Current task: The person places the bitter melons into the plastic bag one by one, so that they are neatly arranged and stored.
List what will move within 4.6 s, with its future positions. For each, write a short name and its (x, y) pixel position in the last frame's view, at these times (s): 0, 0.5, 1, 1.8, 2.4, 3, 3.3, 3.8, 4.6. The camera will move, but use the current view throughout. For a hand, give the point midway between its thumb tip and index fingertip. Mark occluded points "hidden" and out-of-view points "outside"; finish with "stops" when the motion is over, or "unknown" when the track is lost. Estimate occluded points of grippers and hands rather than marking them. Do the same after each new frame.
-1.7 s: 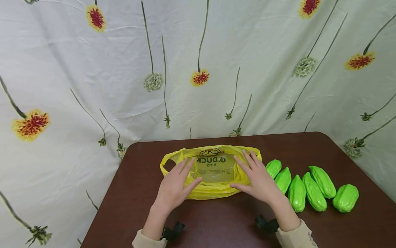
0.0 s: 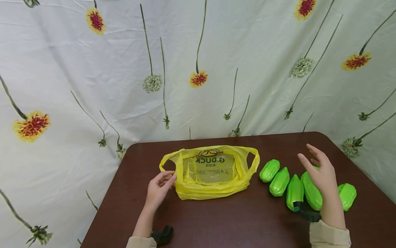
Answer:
short green bitter melon: (346, 197) (346, 197) (346, 197) (346, 197) (341, 196) (342, 194) (344, 192) (339, 183) (307, 162)
right hand: (297, 149) (314, 153) (327, 161) (345, 172) (346, 182) (342, 182) (346, 180) (340, 169) (306, 149)

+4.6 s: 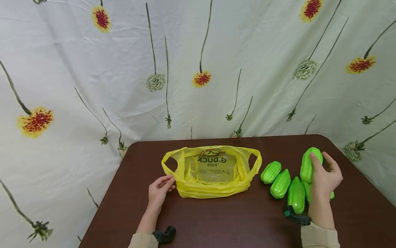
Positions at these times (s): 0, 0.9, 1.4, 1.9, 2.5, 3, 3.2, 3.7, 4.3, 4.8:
short green bitter melon: (311, 165) (267, 157) (241, 157) (216, 161) (198, 163) (194, 165) (191, 167) stops
right hand: (308, 151) (264, 144) (237, 145) (211, 148) (191, 150) (186, 152) (184, 153) (184, 157) (187, 157) (193, 153)

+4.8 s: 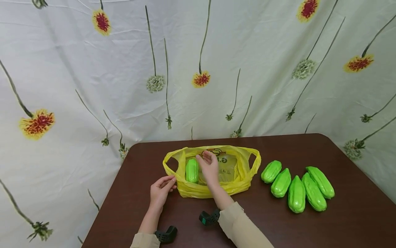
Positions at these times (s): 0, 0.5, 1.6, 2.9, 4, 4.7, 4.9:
right hand: (193, 153) (208, 148) (260, 140) (307, 152) (327, 169) (328, 176) (325, 176)

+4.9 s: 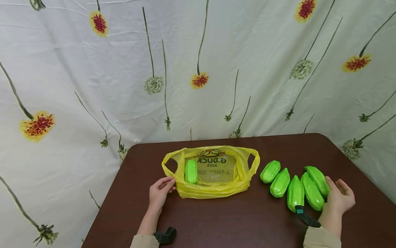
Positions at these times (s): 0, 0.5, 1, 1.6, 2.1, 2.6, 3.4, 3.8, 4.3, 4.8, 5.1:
long green bitter melon: (319, 181) (319, 181) (321, 181) (324, 173) (316, 164) (308, 158) (299, 152) (290, 149) (277, 147) (258, 147) (245, 148)
right hand: (324, 176) (318, 177) (319, 176) (322, 170) (315, 163) (307, 157) (296, 151) (288, 149) (275, 147) (255, 147) (243, 149)

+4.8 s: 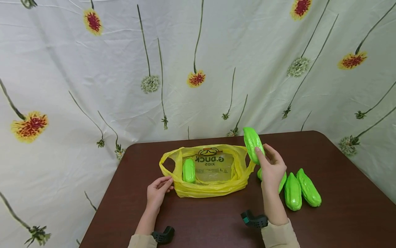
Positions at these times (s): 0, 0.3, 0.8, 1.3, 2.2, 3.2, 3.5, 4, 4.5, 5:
long green bitter melon: (254, 145) (242, 147) (226, 151) (215, 156) (205, 163) (201, 170) stops
right hand: (252, 146) (240, 148) (224, 152) (213, 156) (202, 161) (197, 167) (196, 168) (198, 167) (204, 159) (213, 151)

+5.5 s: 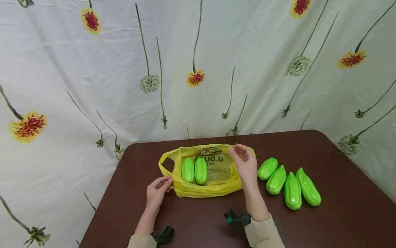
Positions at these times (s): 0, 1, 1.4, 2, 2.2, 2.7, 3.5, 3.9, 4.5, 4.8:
right hand: (225, 147) (270, 145) (287, 149) (302, 159) (305, 161) (310, 167) (308, 175) (306, 175) (307, 175) (303, 175)

